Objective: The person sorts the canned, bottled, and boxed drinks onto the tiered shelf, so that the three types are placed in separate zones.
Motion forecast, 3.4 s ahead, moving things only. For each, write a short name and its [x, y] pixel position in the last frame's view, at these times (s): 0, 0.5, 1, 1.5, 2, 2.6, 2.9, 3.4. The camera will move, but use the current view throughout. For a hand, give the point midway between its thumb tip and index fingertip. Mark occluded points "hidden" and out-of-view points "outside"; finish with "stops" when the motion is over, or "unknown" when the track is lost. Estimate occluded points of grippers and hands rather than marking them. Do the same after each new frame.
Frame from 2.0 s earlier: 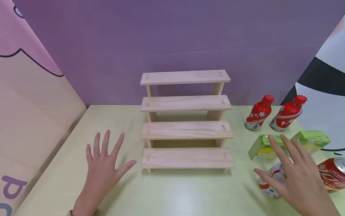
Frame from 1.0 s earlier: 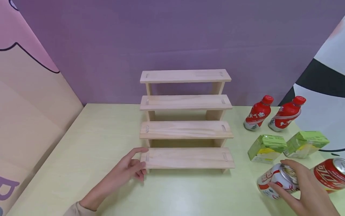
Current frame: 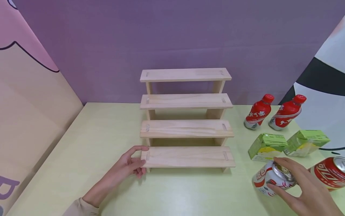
white Coca-Cola can: [274, 178] [272, 170] [271, 158] [264, 151] [254, 139] [230, 116] [216, 106] [200, 85]
right hand: [271, 170] [270, 163] [274, 155] [264, 150] [255, 135] [234, 111] [219, 101] [205, 80]

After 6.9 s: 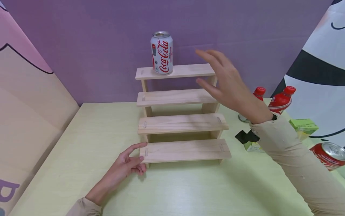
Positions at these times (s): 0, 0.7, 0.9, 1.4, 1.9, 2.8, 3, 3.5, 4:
red Coca-Cola can: [328, 156] [328, 156] [328, 156] [328, 156] [328, 156] [312, 161] [311, 160] [311, 157] [307, 154]
right hand: [202, 69] [230, 89] [237, 97] [256, 116] [285, 125] [329, 139] [331, 141] [323, 147] [318, 147]

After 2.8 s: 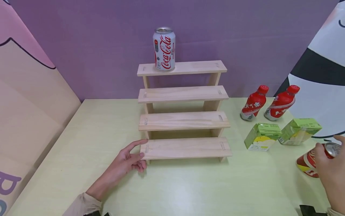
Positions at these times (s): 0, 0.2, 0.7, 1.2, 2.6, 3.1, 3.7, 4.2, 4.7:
red Coca-Cola can: [314, 161] [313, 160] [314, 158] [309, 154] [315, 136] [308, 125] [296, 109] [288, 98] [280, 82]
right hand: [332, 140] [334, 142] [326, 148] [321, 148] [321, 125] [314, 113] [301, 100] [292, 91] [283, 73]

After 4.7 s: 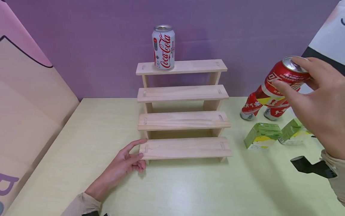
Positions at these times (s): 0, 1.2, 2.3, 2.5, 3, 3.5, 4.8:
red Coca-Cola can: [282, 82] [228, 49] [211, 45] stops
right hand: [284, 73] [230, 37] [213, 35] [215, 36] [218, 60] [229, 84] [268, 123]

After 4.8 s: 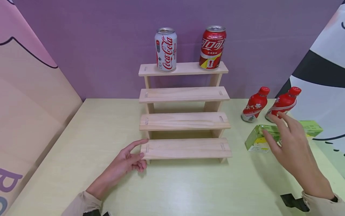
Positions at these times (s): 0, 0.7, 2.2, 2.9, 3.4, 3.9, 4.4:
green and yellow juice carton: [260, 138] [261, 138] [261, 140] [261, 138] [256, 132] [247, 122] [233, 107]
right hand: [268, 125] [267, 133] [265, 136] [265, 133] [259, 128] [247, 121] [234, 109]

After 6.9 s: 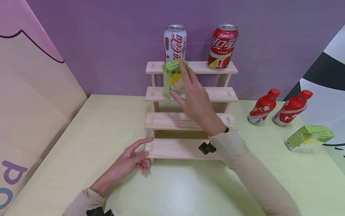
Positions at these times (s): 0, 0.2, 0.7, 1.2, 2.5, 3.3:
right hand: [181, 78] [185, 83] [197, 99] [221, 113] [291, 115] [310, 135]

